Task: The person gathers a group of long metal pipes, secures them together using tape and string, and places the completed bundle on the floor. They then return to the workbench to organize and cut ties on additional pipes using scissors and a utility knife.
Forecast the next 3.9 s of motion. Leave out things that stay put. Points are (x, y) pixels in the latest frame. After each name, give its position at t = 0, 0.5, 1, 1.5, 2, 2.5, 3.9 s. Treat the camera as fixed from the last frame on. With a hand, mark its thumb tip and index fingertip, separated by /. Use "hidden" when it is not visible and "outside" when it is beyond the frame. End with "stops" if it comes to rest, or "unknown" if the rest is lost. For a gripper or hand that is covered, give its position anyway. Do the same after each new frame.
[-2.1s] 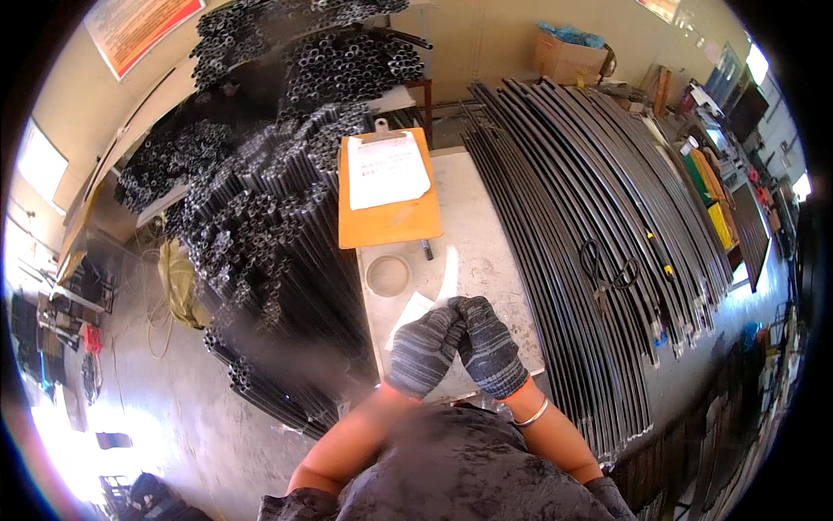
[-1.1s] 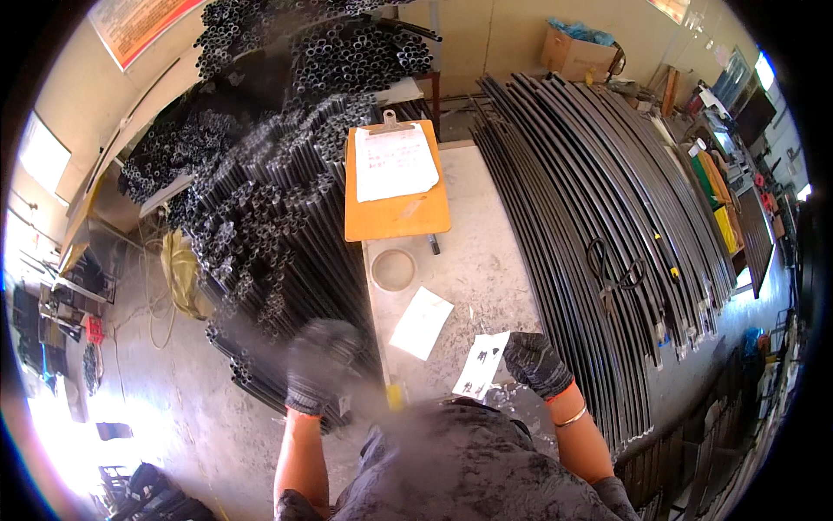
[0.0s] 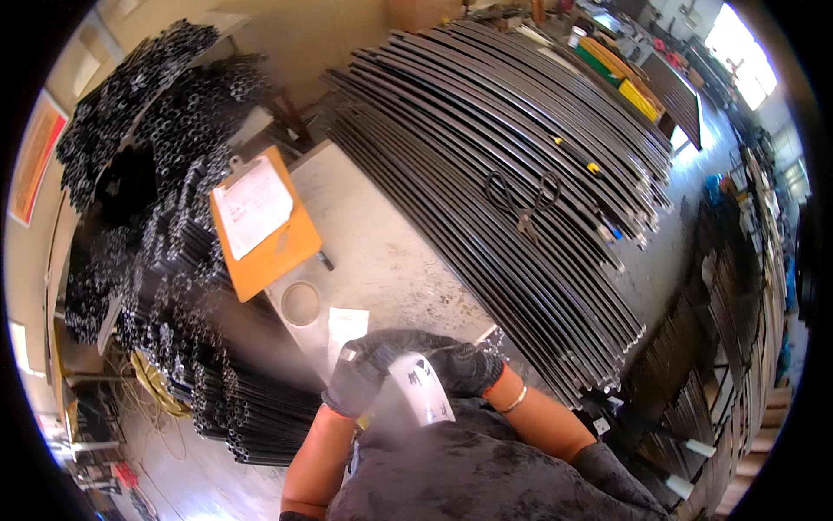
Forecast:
white handwritten paper tag: (422, 388) (493, 316) (496, 291) (502, 290) (553, 285) (516, 320) (461, 366)
clear plastic tie string: (484, 337) (463, 306) (468, 301) (466, 302) (496, 286) (507, 301) (477, 325)
bundle of long black metal pipes: (445, 254) (451, 228) (448, 237) (434, 246) (442, 222) (444, 236) (425, 290)
left hand: (398, 349)/(410, 340) (462, 307)/(462, 293) (472, 299)/(462, 288) (457, 285)/(476, 280) (467, 297)/(481, 301) (464, 281)/(454, 264) (443, 335)/(439, 336)
right hand: (421, 368)/(390, 351) (510, 269)/(512, 252) (491, 273)/(507, 253) (483, 299)/(478, 289) (491, 289)/(475, 305) (519, 282)/(514, 276) (493, 308)/(486, 303)

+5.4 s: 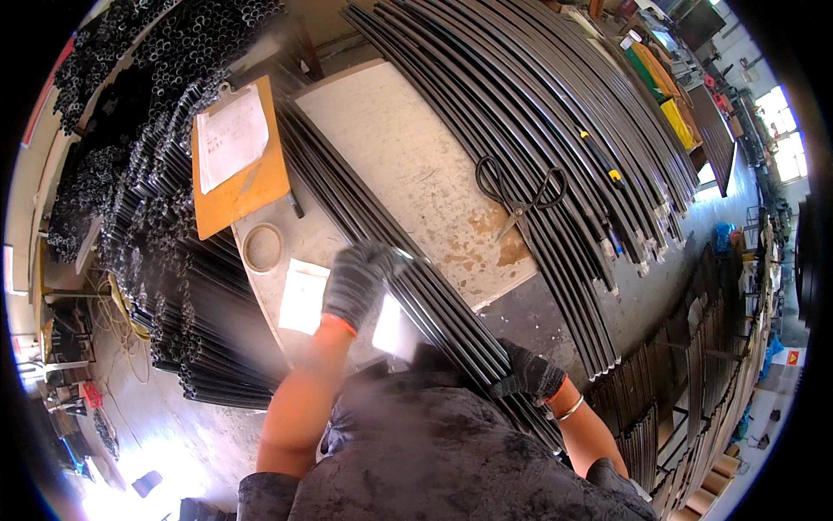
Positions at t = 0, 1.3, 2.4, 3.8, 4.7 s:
white handwritten paper tag: (396, 328) (400, 317) hidden hidden (429, 314)
clear plastic tie string: (406, 257) (414, 269) hidden (449, 270) (454, 266)
bundle of long black metal pipes: (388, 247) (387, 237) (389, 228) (420, 233) (424, 228)
left hand: (401, 259)/(406, 266) (395, 258)/(394, 256) (408, 272)/(404, 276) (429, 243)/(435, 262) (428, 239)/(437, 256)
right hand: (491, 394)/(483, 347) (450, 249)/(444, 244) (428, 251)/(421, 236) (474, 273)/(472, 249) (476, 272)/(465, 265)

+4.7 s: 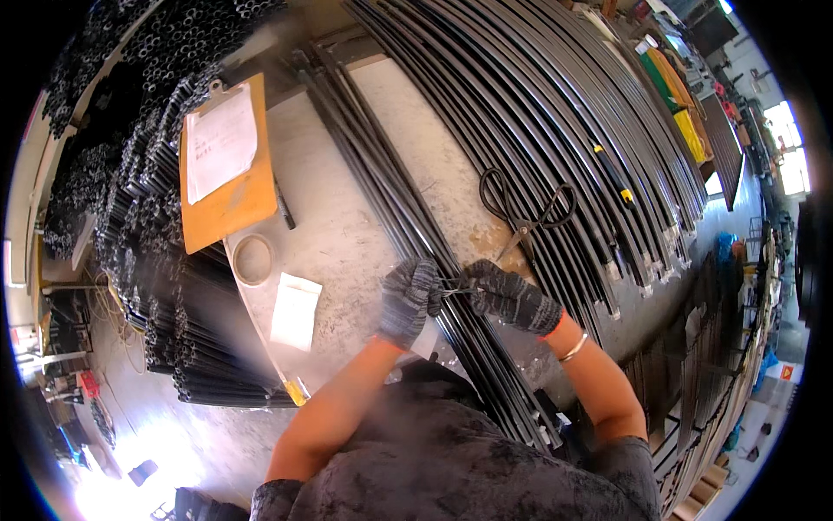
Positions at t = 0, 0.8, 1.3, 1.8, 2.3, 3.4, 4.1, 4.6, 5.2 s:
white handwritten paper tag: (424, 339) (413, 323) (415, 330) (420, 333) (424, 335) hidden (419, 334) stops
clear plastic tie string: (453, 289) (447, 284) (424, 301) (458, 280) (446, 260) (450, 254) (450, 257) (449, 268) (442, 285)
bundle of long black metal pipes: (423, 247) (427, 252) (421, 243) (421, 240) (425, 241) (416, 232) stops
left hand: (427, 262)/(435, 279) (404, 292)/(411, 277) (435, 304)/(438, 300) (447, 286)/(451, 289) (446, 281)/(444, 279) (452, 286)/(451, 267) (452, 286)/(451, 278) (451, 281)/(449, 286) (431, 283)/(425, 281)
right hand: (475, 296)/(465, 287) (491, 282)/(481, 278) (444, 296)/(437, 299) (422, 348)/(421, 329) (475, 275)/(474, 259) (458, 289)/(456, 280) (462, 285)/(464, 276) (454, 293)/(463, 284) (453, 289)/(456, 281)

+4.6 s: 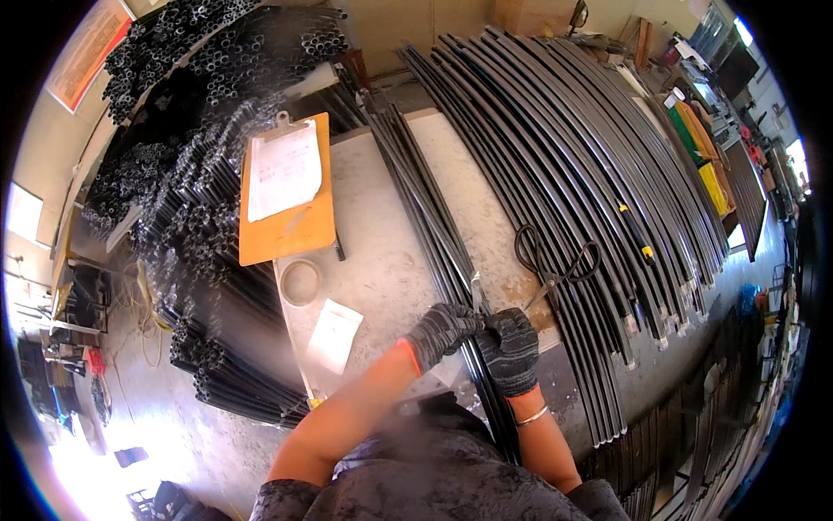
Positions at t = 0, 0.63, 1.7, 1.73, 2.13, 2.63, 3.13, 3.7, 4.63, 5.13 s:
white handwritten paper tag: (446, 370) (449, 368) (433, 359) (433, 360) (416, 410) hidden hidden hidden hidden hidden
clear plastic tie string: (480, 310) (472, 324) (465, 329) (465, 328) (452, 387) hidden hidden hidden hidden hidden
bundle of long black metal pipes: (452, 267) (453, 272) (453, 286) (453, 284) (442, 324) (472, 422) outside outside outside outside
left hand: (481, 321)/(479, 326) (463, 322)/(457, 320) (458, 301)/(443, 292) (458, 301)/(444, 292) (429, 326)/(450, 328) (448, 416)/(468, 421) outside outside outside outside
right hand: (483, 332)/(492, 324) (483, 329)/(486, 321) (481, 408)/(493, 369) (477, 410)/(491, 369) (437, 468)/(466, 426) (445, 480)/(504, 458) outside outside outside (343, 508)/(342, 506)

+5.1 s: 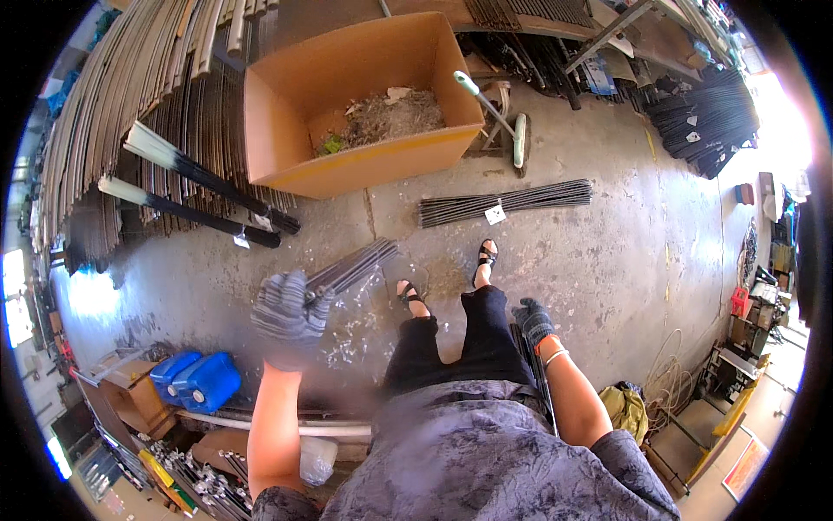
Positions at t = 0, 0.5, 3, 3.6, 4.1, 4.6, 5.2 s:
white handwritten paper tag: hidden (361, 266) hidden (329, 242) (362, 216) (368, 205) (368, 205)
clear plastic tie string: hidden (383, 245) hidden (345, 218) (386, 195) stops
bundle of long black metal pipes: (341, 274) (352, 242) hidden (348, 176) (358, 157) (368, 145) (368, 145)
bundle of thin black metal pipes: (505, 203) (505, 203) (500, 228) (542, 199) (568, 167) (627, 191) (589, 149)
left hand: (333, 295)/(307, 275) (326, 209)/(315, 201) unknown
right hand: (516, 311)/(518, 302) (554, 278)/(556, 273) (545, 211)/(543, 216) (551, 199)/(556, 192) (553, 176)/(561, 160) (609, 189)/(615, 169) (576, 184)/(568, 156)

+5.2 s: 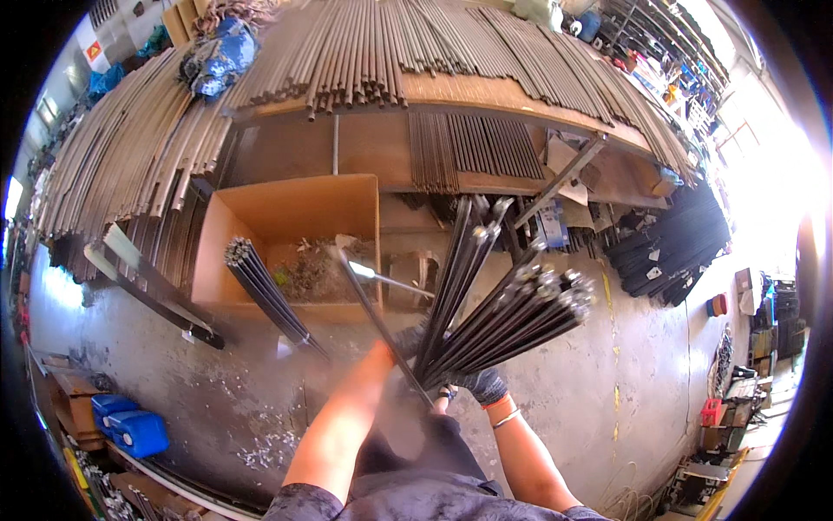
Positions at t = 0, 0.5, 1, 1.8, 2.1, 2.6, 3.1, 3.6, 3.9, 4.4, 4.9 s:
bundle of thin black metal pipes: (482, 332) (421, 360) (393, 370) (341, 300) (337, 284) (332, 303) (332, 303) hidden hidden hidden hidden
left hand: (434, 325)/(447, 329) (405, 353)/(418, 337) (411, 391)/(400, 357) (337, 307)/(323, 286) (341, 328)/(322, 316) (346, 459)/(335, 460) outside outside outside outside outside
right hand: (444, 376)/(445, 346) (406, 370)/(399, 351) (380, 382)/(372, 357) (330, 320)/(321, 308) (333, 295)/(326, 282) (365, 300)/(363, 273) (356, 378)/(358, 372) (199, 481)/(194, 475) (166, 508)/(142, 503) (171, 517)/(159, 518) (175, 520)/outside

